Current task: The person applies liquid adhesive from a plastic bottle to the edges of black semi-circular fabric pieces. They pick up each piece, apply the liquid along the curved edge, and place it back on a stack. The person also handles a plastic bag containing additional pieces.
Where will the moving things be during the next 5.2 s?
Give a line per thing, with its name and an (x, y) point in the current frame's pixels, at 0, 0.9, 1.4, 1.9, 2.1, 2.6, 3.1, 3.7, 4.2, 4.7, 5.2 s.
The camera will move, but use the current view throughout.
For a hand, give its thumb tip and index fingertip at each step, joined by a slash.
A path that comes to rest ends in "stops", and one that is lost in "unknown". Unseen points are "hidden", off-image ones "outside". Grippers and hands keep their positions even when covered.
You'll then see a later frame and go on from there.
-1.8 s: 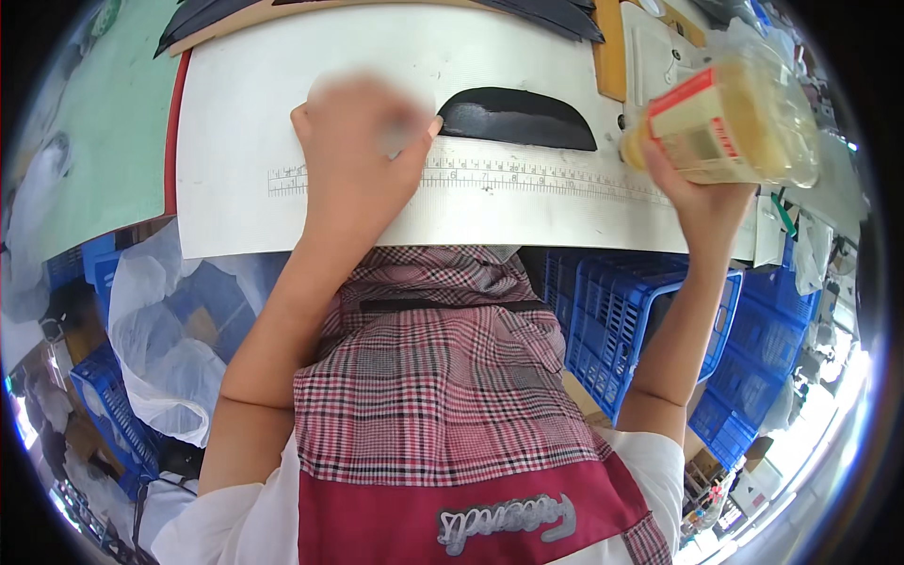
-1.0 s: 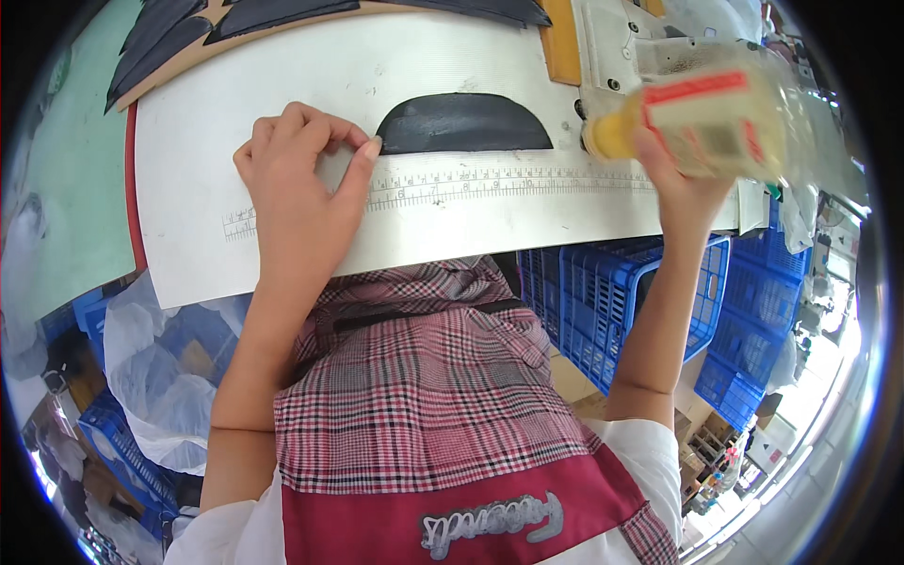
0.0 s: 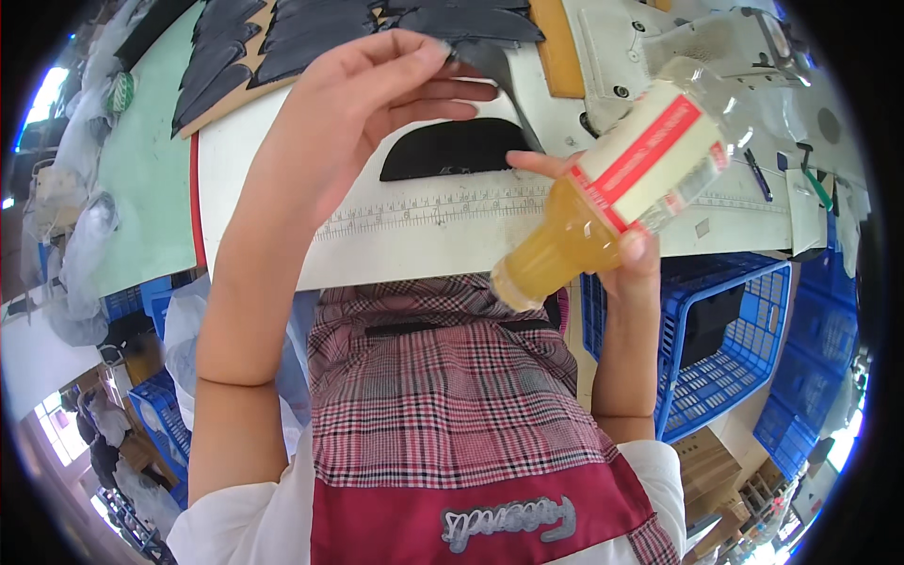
plastic bottle of yellow adhesive: (621, 177) (627, 172) (634, 168) (640, 167) (642, 169) (650, 179) (632, 85) (550, 75) (695, 94) (645, 67) (684, 185)
black semi-circular fabric piece: (497, 73) outside outside outside outside outside stops
left hand: (428, 47)/(462, 56) outside outside outside outside outside (399, 175)/(389, 171) (424, 170)/(415, 170) (408, 174)/(401, 172) (414, 177)/(406, 175) (409, 156)/(409, 136)
right hand: (630, 243)/(570, 159) (622, 242)/(578, 170) (648, 224)/(578, 168) (651, 224)/(579, 163) (651, 223)/(580, 161) (664, 224)/(589, 154) (546, 136)/(568, 75) (460, 168)/(492, 105) (601, 117)/(630, 81) (567, 122)/(601, 79) (700, 195)/(662, 142)

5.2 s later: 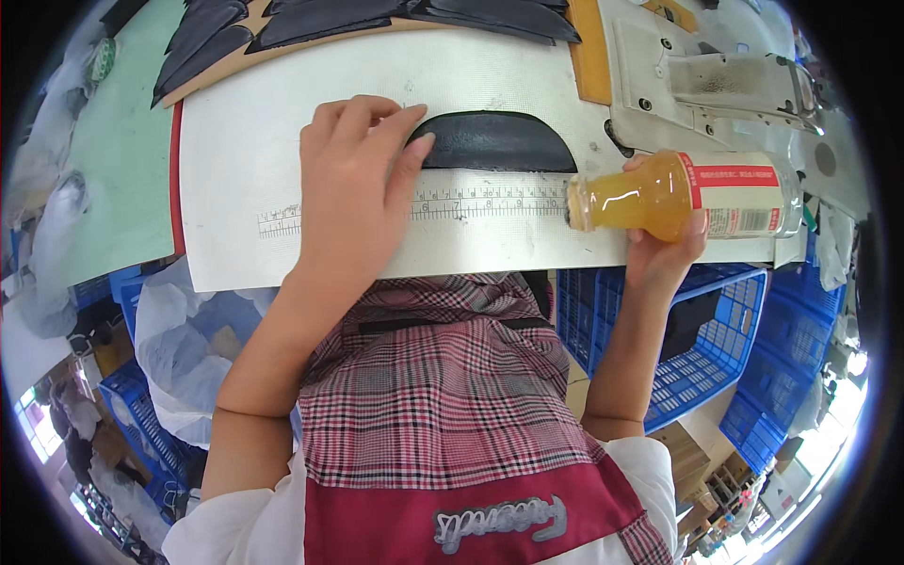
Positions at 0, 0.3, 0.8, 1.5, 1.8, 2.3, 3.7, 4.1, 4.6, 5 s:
plastic bottle of yellow adhesive: (689, 198) (685, 202) (683, 200) (664, 185) (644, 173) (635, 190) (644, 193) (662, 186) (592, 63) (597, 89)
black semi-circular fabric piece: (493, 143) (493, 143) (480, 140) (471, 130) (438, 151) outside outside hidden hidden hidden
left hand: (416, 141)/(416, 119) (408, 149)/(407, 121) (406, 140)/(403, 119) (381, 121)/(370, 131) (340, 149)/(334, 156) unknown
right hand: (707, 211)/(670, 152) (702, 233)/(653, 152) (697, 232)/(647, 152) (655, 250)/(598, 155) (615, 232)/(586, 150) (605, 247)/(585, 171) (624, 267)/(588, 180) (665, 232)/(610, 153) (468, 140)/(509, 81) (477, 171)/(501, 114)

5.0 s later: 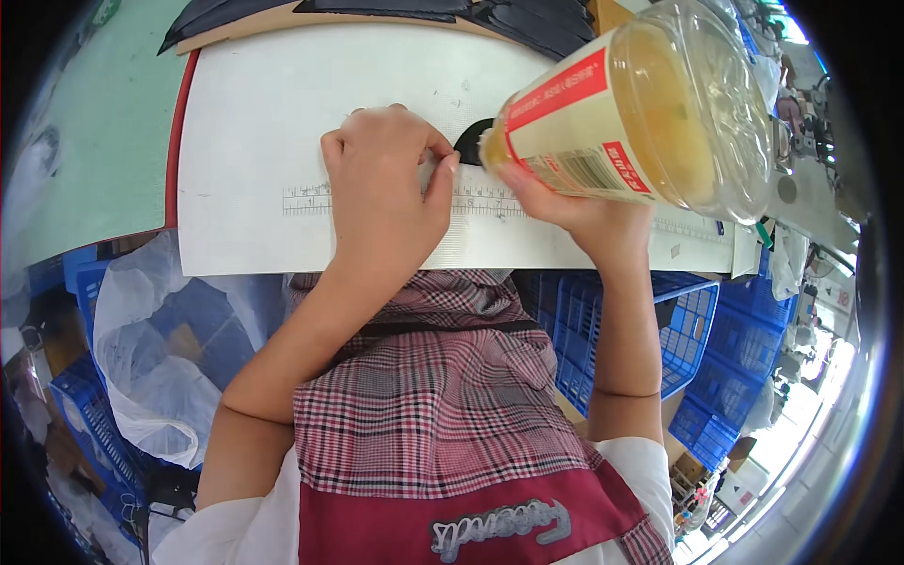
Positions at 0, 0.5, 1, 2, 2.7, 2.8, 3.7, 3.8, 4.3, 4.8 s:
plastic bottle of yellow adhesive: (629, 120) (722, 164) (640, 104) (686, 225) (675, 225) (673, 226) (665, 225) (665, 225) (671, 226) (673, 228)
black semi-circular fabric piece: (473, 141) (473, 141) (473, 141) (514, 152) (487, 151) (485, 149) (462, 143) (463, 144) (484, 26) outside
left hand: (441, 166)/(437, 159) (427, 164)/(422, 163) (433, 170)/(429, 166) (441, 155)/(446, 122) (398, 139)/(401, 127) (399, 135)/(397, 120) (376, 166)/(357, 166) (389, 169)/(369, 167) outside outside
right hand: (506, 174)/(538, 125) (654, 162)/(678, 138) (523, 155)/(561, 104) (728, 259)/(687, 180) (708, 262)/(673, 176) (707, 262)/(662, 176) (701, 265)/(645, 174) (701, 264)/(644, 174) (695, 266)/(638, 178) (693, 267)/(636, 182)

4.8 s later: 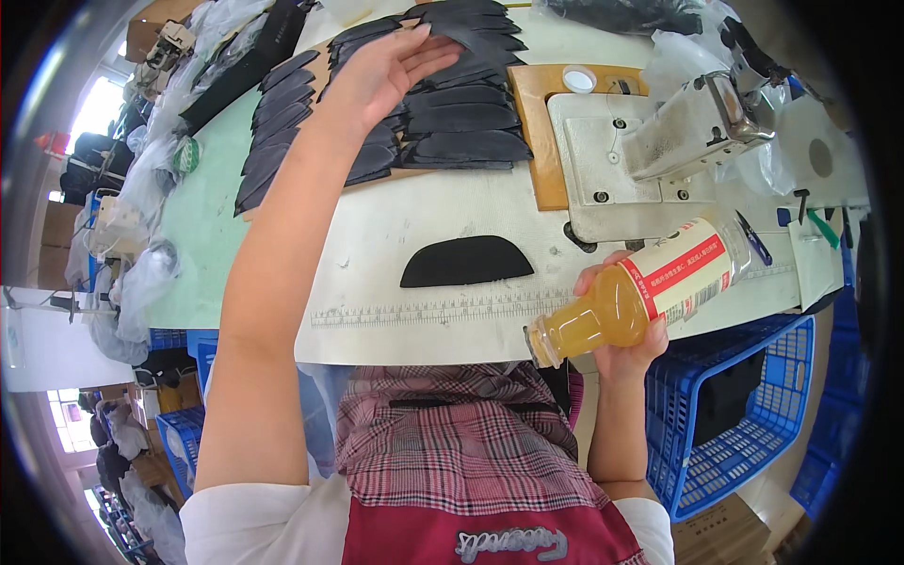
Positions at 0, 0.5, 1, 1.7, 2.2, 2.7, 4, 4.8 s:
plastic bottle of yellow adhesive: (646, 290) (645, 284) (643, 279) (478, 195) (561, 198) (510, 190) (644, 281) (636, 282)
black semi-circular fabric piece: (466, 40) (463, 94) hidden hidden hidden hidden hidden hidden
left hand: (422, 28)/(439, 33) (410, 103)/(400, 102) (384, 204)/(374, 201) (428, 284)/(420, 277) (426, 280)/(419, 279) (427, 280)/(420, 280) (422, 297)/(410, 269) (412, 281)/(406, 272)
right hand: (664, 327)/(608, 254) (666, 320)/(611, 254) (669, 306)/(616, 240) (421, 279)/(442, 226) (494, 273)/(518, 213) (451, 254)/(470, 201) (671, 304)/(624, 235) (659, 311)/(607, 236)

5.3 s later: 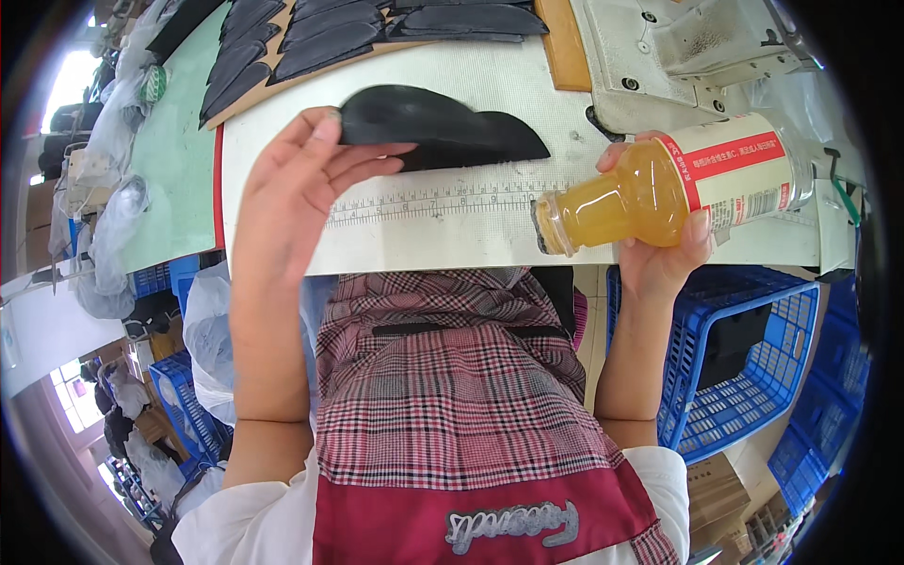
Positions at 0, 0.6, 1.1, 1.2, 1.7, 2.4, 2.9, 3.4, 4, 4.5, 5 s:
plastic bottle of yellow adhesive: (678, 184) (682, 183) (680, 186) (680, 186) (681, 180) (680, 179) (682, 178) (536, 41) (596, 65) (547, 32) (713, 88)
black semi-circular fabric piece: (410, 117) outside outside outside outside outside outside hidden hidden hidden hidden
left hand: (328, 115)/(356, 122) outside outside/(386, 2) outside outside (422, 5)/(408, 4) (369, 44)/(359, 45) (411, 173)/(403, 169) (416, 174)/(409, 174) stops
right hand: (707, 225)/(639, 131) (696, 226)/(643, 143) (693, 225)/(640, 139) (693, 225)/(637, 142) (690, 222)/(637, 136) (689, 221)/(634, 141) (703, 207)/(638, 133) (441, 133)/(477, 75) (503, 154)/(528, 94) (467, 118)/(501, 52) (642, 117)/(671, 78)

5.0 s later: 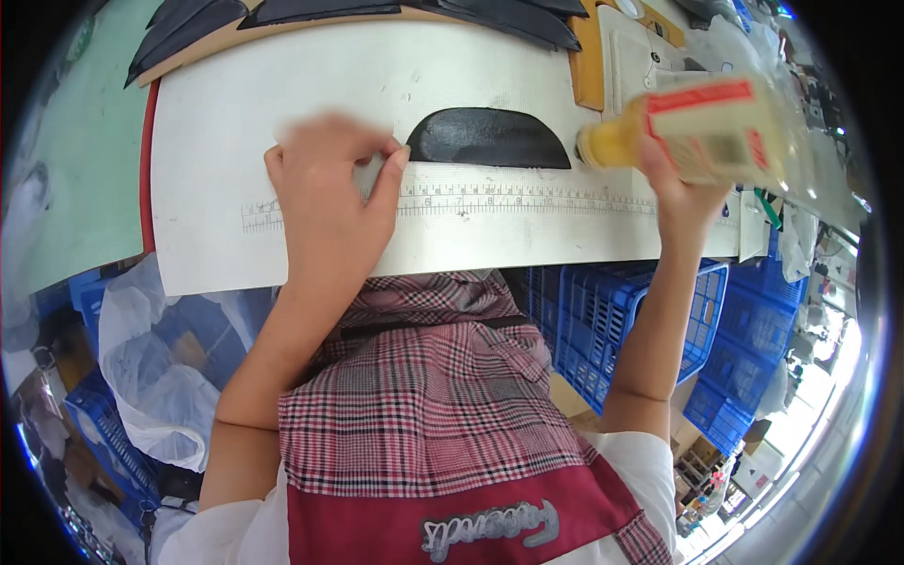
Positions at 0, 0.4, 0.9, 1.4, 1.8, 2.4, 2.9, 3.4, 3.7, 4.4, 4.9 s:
plastic bottle of yellow adhesive: (702, 131) (664, 197) (661, 200) (660, 200) (662, 202) (658, 202) (655, 199) (657, 202) (655, 200) (658, 202) (654, 193)
black semi-circular fabric piece: (486, 138) (486, 138) (486, 138) (486, 138) (486, 138) (459, 136) stops
left hand: (392, 161)/(384, 159) (400, 173)/(385, 135) (399, 179)/(379, 138) (397, 174)/(380, 136) (378, 179)/(369, 137) (385, 171)/(377, 147) (387, 160)/(375, 148) (398, 136)/(387, 126) (369, 141)/(369, 125) (381, 149)/(370, 140) (386, 146)/(376, 140)
right hand: (639, 139)/(662, 109) (694, 223)/(639, 147) (694, 232)/(635, 149) (687, 233)/(636, 145) (701, 235)/(659, 150) (710, 245)/(666, 155) (706, 244)/(658, 154) (701, 236)/(673, 150) (699, 234)/(671, 149) (707, 250)/(656, 156) (697, 227)/(636, 143)

